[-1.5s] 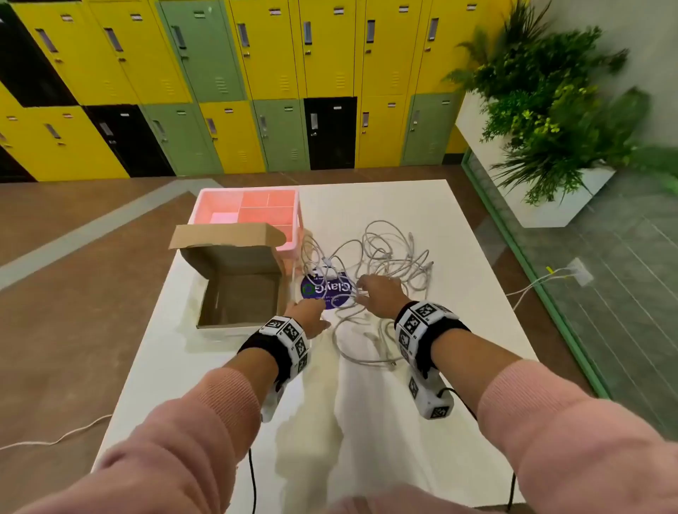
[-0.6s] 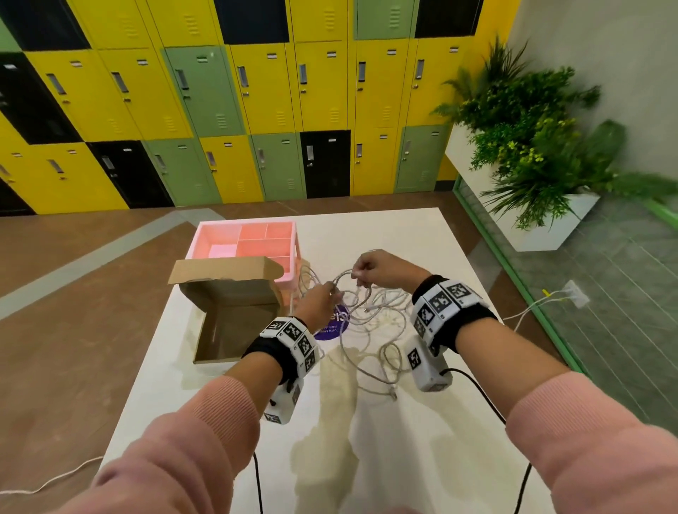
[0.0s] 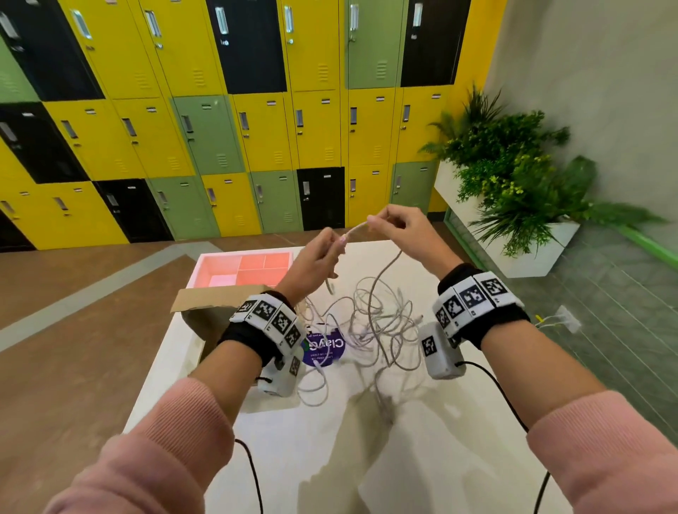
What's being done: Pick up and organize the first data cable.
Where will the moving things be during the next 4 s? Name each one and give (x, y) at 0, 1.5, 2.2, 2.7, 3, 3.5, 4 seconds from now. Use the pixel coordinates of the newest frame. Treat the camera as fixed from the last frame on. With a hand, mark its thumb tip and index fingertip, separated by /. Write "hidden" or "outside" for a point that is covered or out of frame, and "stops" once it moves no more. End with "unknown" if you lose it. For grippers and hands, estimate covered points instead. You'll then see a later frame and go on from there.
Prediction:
light grey data cable: (374, 282) (330, 297) (345, 288) (347, 288) (336, 266) (333, 291) (336, 292)
left hand: (345, 240)/(341, 253) (334, 244)/(341, 234) (337, 257)/(337, 286) (333, 261)/(327, 280) (314, 242)/(328, 257) (335, 253)/(353, 247) (328, 278)/(334, 280)
right hand: (369, 216)/(371, 230) (334, 300)/(331, 304) (341, 267)/(351, 268) (340, 266)/(350, 279) (359, 267)/(349, 282) (338, 316)/(339, 324) (348, 274)/(357, 277)

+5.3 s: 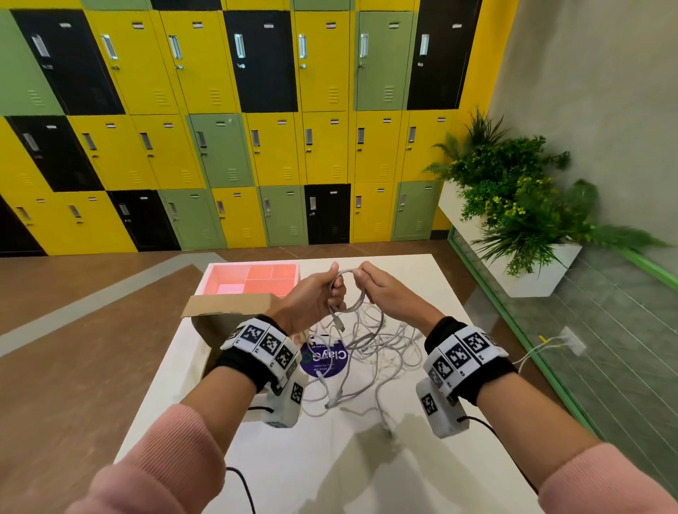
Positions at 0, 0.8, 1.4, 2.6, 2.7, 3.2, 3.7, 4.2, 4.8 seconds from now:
light grey data cable: (357, 300) (352, 280) (340, 287) (354, 289) (350, 280) (343, 271) (343, 272) (348, 281) (344, 281)
left hand: (338, 263)/(339, 285) (333, 249)/(355, 251) (345, 280)/(344, 285) (348, 264)/(331, 283) (341, 253)/(325, 274) (324, 247)/(323, 269) (326, 248)/(327, 272) (332, 243)/(333, 270) (329, 243)/(337, 271)
right hand: (353, 269)/(358, 287) (352, 300)/(349, 307) (353, 328)/(346, 317) (374, 273)/(375, 281) (367, 281)/(369, 292) (363, 273)/(356, 294) (371, 252)/(361, 263) (361, 267)/(359, 270) (350, 272)/(346, 282)

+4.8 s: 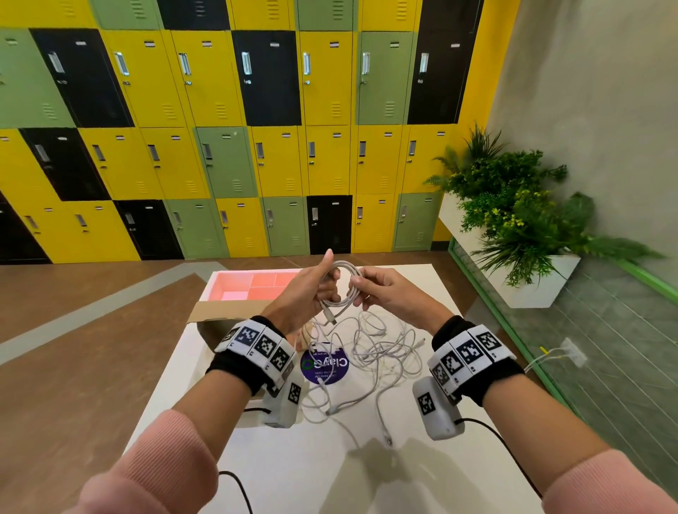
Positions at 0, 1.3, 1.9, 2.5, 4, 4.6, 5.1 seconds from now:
light grey data cable: (345, 287) (354, 284) (358, 292) (347, 277) (361, 288) (353, 282) (334, 282)
left hand: (331, 250)/(339, 277) (341, 249)/(329, 276) (348, 256)/(340, 288) (328, 247)/(315, 272) (350, 260)/(332, 285) (337, 255)/(328, 279) (322, 255)/(328, 280)
right hand: (351, 278)/(348, 288) (352, 263)/(355, 278) (363, 239)/(364, 252) (382, 296)/(384, 302) (368, 267)/(356, 282) (350, 303)/(350, 297) (345, 280)/(342, 279)

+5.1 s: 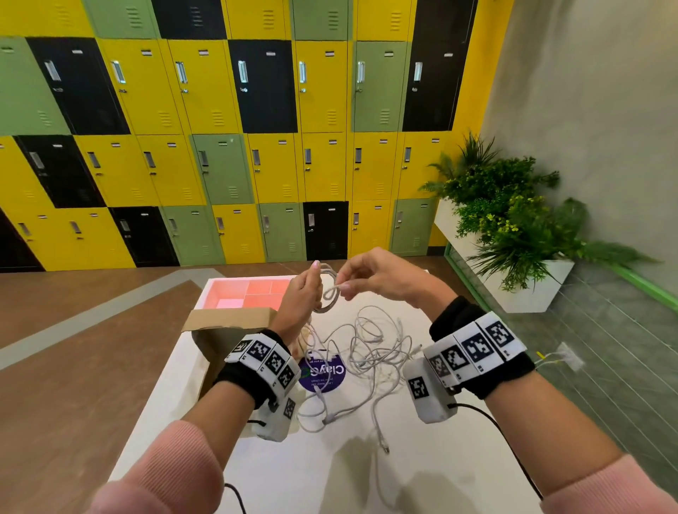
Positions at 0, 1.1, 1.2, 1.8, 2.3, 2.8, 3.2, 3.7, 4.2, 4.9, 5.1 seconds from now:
light grey data cable: (329, 289) (342, 296) (340, 293) (355, 290) (346, 287) (331, 284) (305, 284) (316, 289) (330, 290) stops
left hand: (317, 262)/(324, 287) (343, 283)/(341, 295) (337, 275)/(338, 291) (348, 266)/(352, 283) (341, 266)/(343, 280) (323, 262)/(328, 273) (290, 255)/(296, 267) (298, 262)/(307, 278) (345, 293)/(329, 278) (334, 271)/(330, 266) (328, 265)/(328, 263)
right hand: (340, 288)/(337, 287) (403, 233)/(398, 237) (402, 237)/(399, 243) (396, 248)/(392, 250) (354, 266)/(345, 276) (339, 304)/(346, 282) (357, 323)/(352, 317) (372, 282)/(375, 278) (383, 259)/(387, 259) (371, 274)/(376, 269) (360, 284)/(359, 279)

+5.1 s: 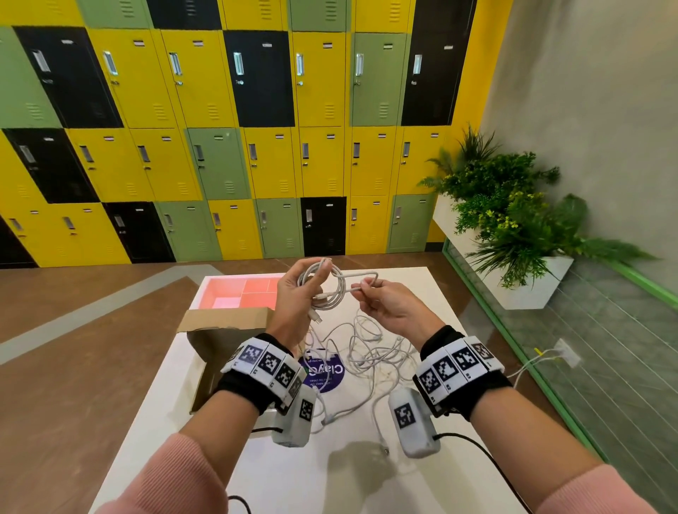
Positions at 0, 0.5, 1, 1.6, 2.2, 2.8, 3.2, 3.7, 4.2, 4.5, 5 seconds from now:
light grey data cable: (329, 286) (331, 289) (334, 282) (319, 288) (297, 285) (310, 280) (315, 271) (326, 270) (323, 266) (319, 268) (327, 275)
left hand: (327, 265)/(328, 263) (347, 282)/(339, 266) (349, 276)/(338, 260) (336, 277)/(319, 262) (310, 269)/(293, 262) (286, 241)/(291, 261) (274, 248)/(299, 265) (292, 253)/(312, 264) (341, 277)/(337, 280) (340, 279)/(332, 284) (333, 287)/(346, 289)
right hand: (360, 284)/(359, 279) (347, 291)/(341, 288) (352, 292)/(332, 285) (340, 323)/(341, 296) (349, 341)/(344, 332) (324, 323)/(341, 347) (315, 301)/(331, 333) (330, 293)/(337, 308) (344, 277)/(346, 292) (344, 277)/(348, 283) (342, 280)/(361, 280)

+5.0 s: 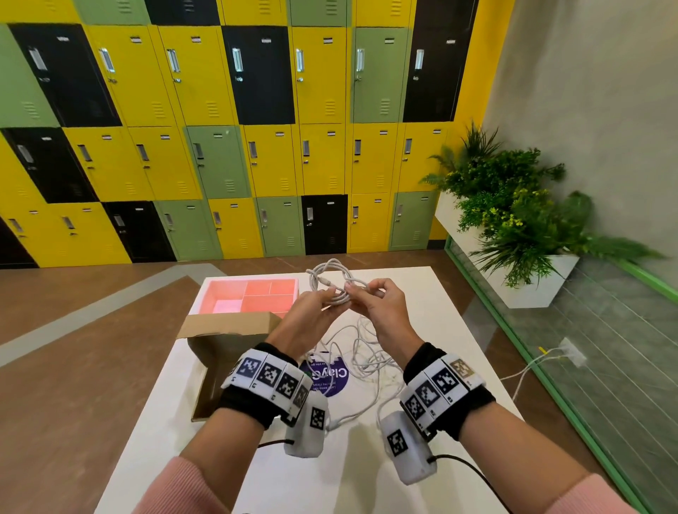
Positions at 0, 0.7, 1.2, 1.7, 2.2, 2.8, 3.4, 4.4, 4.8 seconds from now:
light grey data cable: (332, 280) (344, 287) (341, 289) (341, 299) (340, 301) (334, 303) (307, 302) (308, 303) (306, 298)
left hand: (338, 292)/(351, 294) (335, 284)/(344, 287) (345, 304)/(336, 300) (331, 296)/(345, 294) (338, 284)/(339, 287) (323, 278)/(326, 290) (289, 274)/(289, 283) (311, 283)/(298, 291) (302, 273)/(288, 281)
right hand: (347, 285)/(366, 285) (355, 293)/(364, 286) (345, 294)/(349, 286) (344, 296)/(336, 301) (333, 305)/(328, 303) (334, 309)/(335, 298) (321, 313)/(331, 313) (355, 293)/(355, 303) (350, 320)/(350, 323)

